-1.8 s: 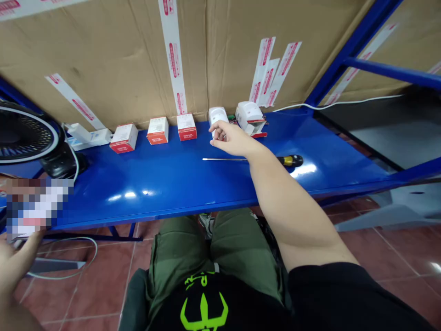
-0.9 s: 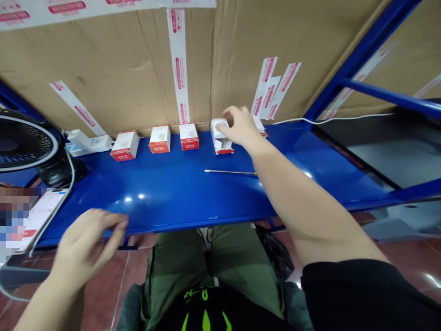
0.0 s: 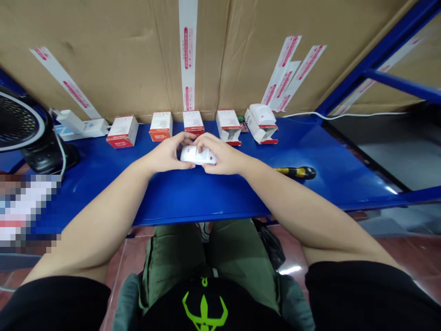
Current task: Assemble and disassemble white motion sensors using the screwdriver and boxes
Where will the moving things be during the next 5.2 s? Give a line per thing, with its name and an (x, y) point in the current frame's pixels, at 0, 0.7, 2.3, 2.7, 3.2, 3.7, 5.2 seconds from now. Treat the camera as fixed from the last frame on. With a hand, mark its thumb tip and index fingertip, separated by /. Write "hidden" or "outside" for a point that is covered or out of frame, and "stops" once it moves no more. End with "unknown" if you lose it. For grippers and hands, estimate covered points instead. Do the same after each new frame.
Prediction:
white sensor front cover with lens: (199, 154) (210, 141) (245, 157) stops
white sensor back plate: (198, 160) (191, 157) (205, 180) stops
red circuit board with green battery: (243, 124) (243, 124) hidden hidden (243, 127) (241, 130) (230, 118)
left hand: (193, 167)/(196, 141) (186, 170)/(192, 143) (200, 191)/(205, 167) (191, 169)/(193, 159) (190, 162)/(189, 155) (186, 154)/(186, 151) (202, 163)/(204, 138)
right hand: (205, 168)/(197, 156) (209, 154)/(210, 136) (230, 136)/(231, 135) (231, 137)/(231, 136) (247, 132)/(246, 131) (237, 140)/(237, 135) (237, 106)/(233, 108)

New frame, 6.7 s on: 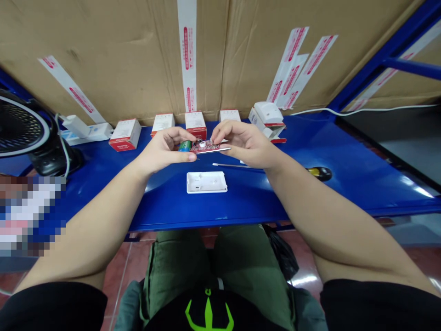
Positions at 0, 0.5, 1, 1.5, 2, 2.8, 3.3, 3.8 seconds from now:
white sensor back plate: (207, 182) (206, 183) (208, 153) (216, 145) (211, 146) (207, 147) stops
red circuit board with green battery: (207, 146) (193, 148) (189, 131) (202, 145) (203, 145) (207, 146) stops
left hand: (201, 163)/(195, 144) (194, 161)/(192, 137) (190, 148)/(184, 122) (202, 161)/(198, 140) (203, 162)/(198, 139) (203, 166)/(204, 137) stops
right hand: (215, 152)/(215, 148) (215, 194)/(203, 153) (211, 168)/(208, 122) (205, 162)/(206, 120) (204, 163)/(202, 123) (206, 160)/(204, 146) (209, 150)/(206, 147) (210, 148)/(207, 147)

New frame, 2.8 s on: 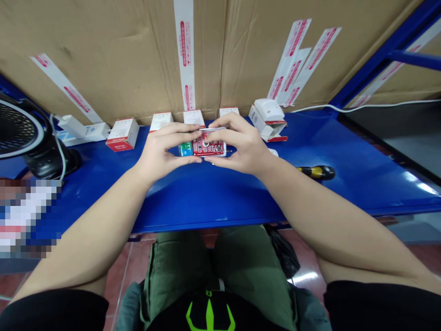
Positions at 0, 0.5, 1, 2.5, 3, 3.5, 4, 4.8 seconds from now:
right hand: (205, 159)/(203, 145) (207, 149)/(204, 147) (209, 148)/(205, 147) (210, 146)/(206, 144) (211, 146)/(207, 146) (209, 148)/(212, 149) (208, 148)/(211, 137) (205, 150)/(211, 139)

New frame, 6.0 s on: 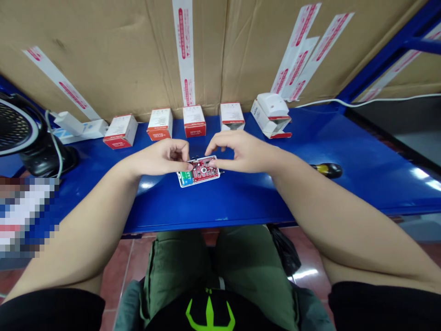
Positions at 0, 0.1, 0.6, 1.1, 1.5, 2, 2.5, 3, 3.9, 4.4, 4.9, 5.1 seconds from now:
white sensor front cover with lens: hidden hidden (265, 153) (216, 165) (203, 171) (204, 171) (204, 172) (201, 165) (206, 134) (205, 138) (194, 136) (178, 148)
white sensor back plate: (199, 173) (198, 174) (203, 175) (206, 181) (203, 183) (204, 183) (204, 183) (202, 175) (208, 144) (208, 146) (196, 131) (177, 139)
red circuit board with green battery: (203, 170) (202, 171) (206, 171) (203, 179) hidden hidden hidden hidden hidden hidden hidden hidden
left hand: (195, 172)/(184, 165) (193, 173)/(187, 167) (196, 171)/(194, 167) (193, 195)/(205, 156) (193, 190)/(204, 155) (193, 186)/(205, 156) (191, 185)/(202, 164) (194, 178)/(198, 162) (203, 153)/(193, 132) (200, 151)/(200, 134) (194, 124)/(195, 128) (187, 121)/(189, 130)
right hand: (210, 163)/(209, 158) (221, 153)/(221, 150) (256, 162)/(258, 150) (221, 176)/(212, 163) (206, 181)/(198, 169) (205, 186)/(200, 169) (214, 187)/(203, 170) (210, 179)/(198, 164) (211, 137)/(206, 131) (211, 141)/(206, 133) (192, 154)/(190, 129) (188, 160)/(180, 132)

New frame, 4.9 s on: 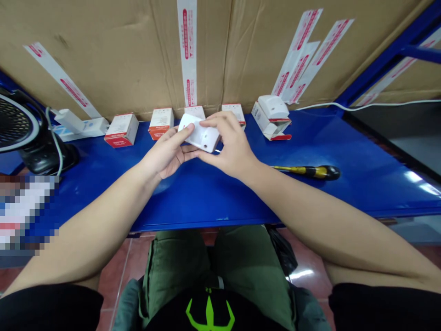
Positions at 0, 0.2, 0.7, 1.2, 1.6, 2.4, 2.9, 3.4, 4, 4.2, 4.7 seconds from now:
white sensor front cover with lens: (198, 136) (182, 148) (175, 143) (181, 145) (191, 150) (195, 149) (196, 147) (198, 144) (199, 145) (199, 145) (200, 156)
white sensor back plate: (199, 131) (180, 138) (172, 149) (178, 159) hidden hidden hidden hidden hidden hidden hidden
tiny metal screw: hidden hidden hidden (209, 138) (206, 147) (206, 143) (207, 141) (207, 137) (208, 137) (207, 135) hidden
left hand: (197, 124)/(198, 129) (190, 121)/(191, 130) (188, 140)/(173, 128) (188, 160)/(189, 132) (195, 171)/(200, 142) (207, 170)/(204, 138) (201, 161)/(204, 129) (201, 156)/(203, 125) (200, 156)/(205, 127) (198, 156)/(205, 126) (197, 167)/(212, 141)
right hand: (194, 154)/(193, 129) (190, 160)/(183, 132) (193, 157)/(190, 160) (205, 142)/(206, 141) (201, 152)/(209, 147) (201, 146)/(208, 146) (201, 146)/(209, 144) (209, 140)/(207, 144) (207, 138)/(203, 142) (206, 137)/(201, 142) (219, 134)/(226, 148)

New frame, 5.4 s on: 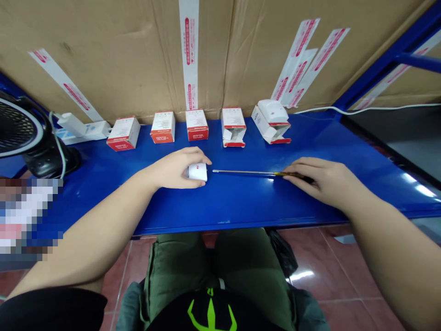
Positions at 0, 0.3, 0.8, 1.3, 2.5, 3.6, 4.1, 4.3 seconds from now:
long screwdriver with black and yellow handle: (277, 174) (275, 172) (274, 172) (275, 171) (275, 168) (272, 171) (268, 172) (268, 172)
right hand: (284, 173)/(279, 177) (282, 172)/(277, 175) (280, 172)/(275, 176) (281, 171)/(276, 176) (280, 169)/(272, 173) (269, 174)/(275, 177) (264, 173)/(265, 178) (264, 174)/(254, 174)

